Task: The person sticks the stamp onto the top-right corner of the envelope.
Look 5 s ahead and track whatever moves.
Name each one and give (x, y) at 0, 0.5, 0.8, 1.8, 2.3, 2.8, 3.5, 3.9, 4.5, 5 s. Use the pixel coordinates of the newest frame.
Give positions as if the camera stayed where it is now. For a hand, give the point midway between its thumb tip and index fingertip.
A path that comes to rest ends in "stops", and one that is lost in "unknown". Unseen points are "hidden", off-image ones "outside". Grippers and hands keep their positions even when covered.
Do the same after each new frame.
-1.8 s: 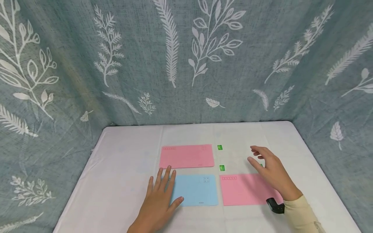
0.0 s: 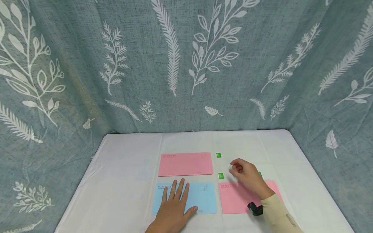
right hand: (222, 166) (216, 171) (214, 172) (214, 172) (215, 171) (214, 170) (214, 169) (215, 169) (214, 169) (210, 170)

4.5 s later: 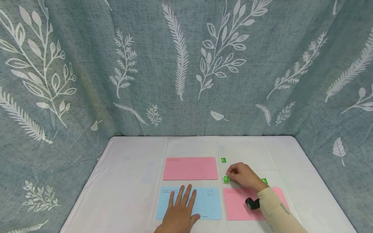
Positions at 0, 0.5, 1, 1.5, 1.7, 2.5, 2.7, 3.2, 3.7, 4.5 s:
green postage stamp: (226, 180) (222, 181) (218, 185) (214, 185) (213, 187) (208, 188) (207, 190) (206, 191) stops
right hand: (219, 174) (215, 174) (212, 178) (208, 178) (207, 180) (202, 182) (201, 182) (200, 184) stops

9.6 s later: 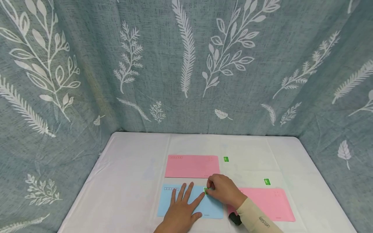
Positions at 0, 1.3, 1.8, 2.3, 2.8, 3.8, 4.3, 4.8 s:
left hand: (196, 201) (192, 198) (191, 199) (192, 178) (196, 174) stops
right hand: (200, 188) (201, 182) (203, 181) (203, 181) (203, 182) (206, 176) (220, 156) (220, 155)

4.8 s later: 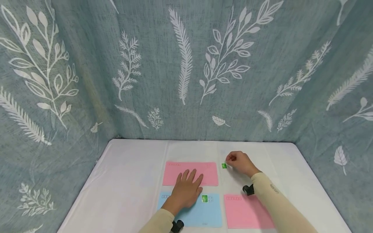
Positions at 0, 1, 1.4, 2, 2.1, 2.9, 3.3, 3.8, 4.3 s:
green postage stamp: (224, 166) (224, 166) (224, 165) (223, 165) (223, 165) (223, 165) (219, 165) (213, 165) (208, 165)
right hand: (218, 160) (217, 163) (217, 162) (217, 161) (216, 161) (215, 160) (212, 160) (206, 160) (201, 160)

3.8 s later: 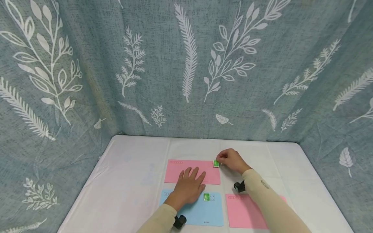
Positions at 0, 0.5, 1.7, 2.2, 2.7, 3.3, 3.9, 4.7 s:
green postage stamp: (216, 164) (210, 164) (207, 164) stops
right hand: (209, 159) (204, 158) (200, 159) stops

